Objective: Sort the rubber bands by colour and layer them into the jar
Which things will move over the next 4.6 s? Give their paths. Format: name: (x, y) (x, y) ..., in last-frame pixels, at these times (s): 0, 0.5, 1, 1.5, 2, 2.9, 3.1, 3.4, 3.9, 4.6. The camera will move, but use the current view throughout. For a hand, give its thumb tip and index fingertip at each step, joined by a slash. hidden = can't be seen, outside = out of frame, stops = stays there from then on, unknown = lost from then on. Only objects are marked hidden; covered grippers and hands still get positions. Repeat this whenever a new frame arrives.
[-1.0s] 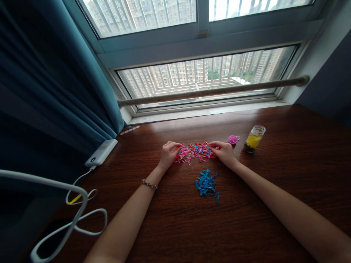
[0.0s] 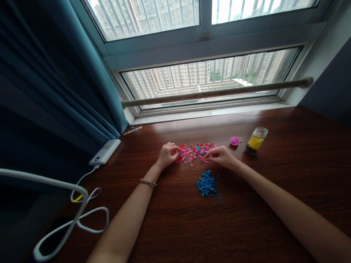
left hand: (178, 152)/(180, 153) (181, 152)/(180, 152) (201, 164)/(201, 165) (198, 160)/(203, 155) (192, 154)/(196, 148) (187, 153)/(191, 152) (189, 156)/(195, 155) (189, 156)/(196, 154) (190, 152)/(189, 151) (191, 151)/(192, 149)
right hand: (207, 161)/(205, 161) (213, 154)/(208, 152) (211, 148)/(211, 143) (210, 169)/(207, 169) (207, 156)/(201, 154) (211, 154)/(205, 153) (212, 153)/(205, 152) (212, 154)/(205, 153) (213, 148)/(211, 146) (211, 154)/(208, 152)

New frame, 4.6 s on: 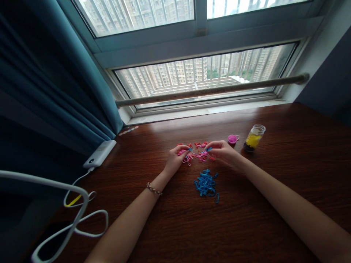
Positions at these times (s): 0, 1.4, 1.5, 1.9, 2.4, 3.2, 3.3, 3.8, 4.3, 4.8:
left hand: (189, 151)/(189, 149) (203, 170)/(202, 170) (192, 154)/(191, 155) (185, 154)/(185, 153) (187, 155)/(186, 156) (185, 148)/(185, 146) (187, 150)/(188, 148) (213, 181)/(215, 181) (188, 150)/(189, 151) (172, 142)/(174, 143)
right hand: (209, 153)/(206, 151) (216, 171)/(210, 172) (209, 163)/(204, 164) (208, 152)/(202, 150) (214, 146)/(209, 144) (213, 147)/(210, 148) (211, 150)/(210, 151) (210, 151)/(210, 151) (210, 152)/(211, 153) (210, 144)/(210, 145)

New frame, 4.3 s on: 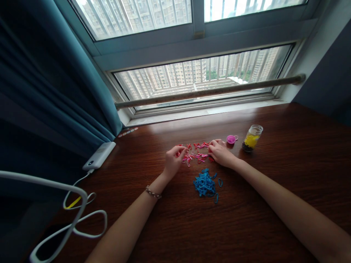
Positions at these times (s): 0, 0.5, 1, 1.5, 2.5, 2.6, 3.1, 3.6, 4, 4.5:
left hand: (187, 151)/(188, 152) (171, 143)/(173, 144) (174, 145)/(175, 145) (187, 158)/(184, 143) (189, 141)/(193, 138) (188, 140)/(192, 138) (183, 163)/(182, 152) (188, 152)/(189, 143) (197, 191)/(197, 178) (200, 171)/(199, 172)
right hand: (209, 153)/(210, 153) (209, 144)/(209, 145) (208, 148)/(207, 141) (206, 165)/(203, 163) (204, 140)/(201, 140) (205, 140)/(200, 139) (210, 147)/(208, 141) (204, 145)/(201, 143) (217, 193)/(210, 180) (227, 210)/(218, 192)

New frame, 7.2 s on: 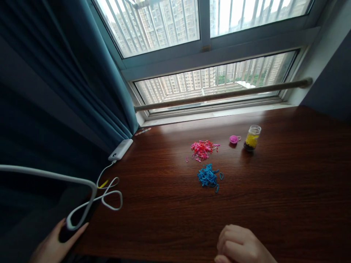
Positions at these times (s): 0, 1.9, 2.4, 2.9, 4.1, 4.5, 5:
clear jar: (252, 138) (252, 138) (252, 138) (252, 138) (248, 142) (237, 164) (233, 171)

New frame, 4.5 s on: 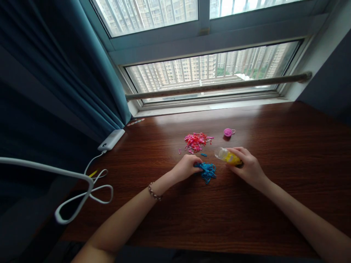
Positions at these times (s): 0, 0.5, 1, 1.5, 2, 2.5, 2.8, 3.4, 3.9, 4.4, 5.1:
clear jar: (229, 156) (224, 164) (226, 164) (227, 162) (227, 163) (228, 162) (228, 159) (187, 156) (182, 159) (187, 164) (188, 165)
bunch of blue rubber bands: (206, 171) (205, 169) (207, 167) (208, 166) (209, 169) (209, 169) (206, 171) (206, 171) (201, 168) (203, 165) (197, 164)
left hand: (203, 171)/(204, 166) (208, 164)/(209, 160) (213, 163)/(211, 158) (211, 158)/(214, 154) (213, 158)/(213, 156) (212, 156)/(214, 153) (206, 151)/(209, 148) (196, 163)/(192, 151) (187, 163)/(181, 154) (190, 168)/(188, 158) (192, 170)/(190, 160)
right hand: (230, 162)/(226, 150) (230, 168)/(220, 154) (229, 169)/(220, 155) (230, 168)/(221, 155) (229, 170)/(221, 156) (229, 169)/(221, 156) (226, 169)/(222, 155) (207, 170)/(208, 160) (203, 171)/(202, 171) (207, 162)/(204, 160) (200, 162)/(195, 161)

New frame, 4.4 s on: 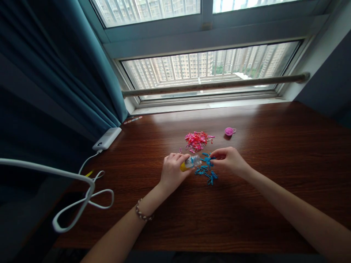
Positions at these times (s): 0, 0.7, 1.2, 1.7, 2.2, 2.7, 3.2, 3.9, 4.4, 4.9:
clear jar: (190, 164) (191, 165) (191, 166) (190, 165) (190, 165) (209, 159) (231, 153) (231, 155) (227, 163) (227, 163)
bunch of blue rubber bands: (207, 165) (202, 164) (201, 164) (200, 163) (207, 174) (207, 174) (209, 169) (214, 175) (213, 159) (216, 161)
left hand: (193, 168)/(191, 158) (196, 170)/(193, 159) (198, 172)/(194, 160) (196, 169)/(192, 159) (196, 170)/(192, 159) (207, 171)/(202, 151) (210, 183)/(206, 162) (211, 176)/(212, 178) (211, 160)/(209, 156) (213, 161)/(214, 161)
right hand: (211, 162)/(208, 160) (205, 163)/(200, 161) (205, 159)/(206, 160) (208, 161)/(201, 156) (210, 164)/(204, 148) (209, 171)/(211, 151) (231, 162)/(232, 149) (234, 164)/(232, 151) (233, 169)/(226, 157) (232, 170)/(225, 158)

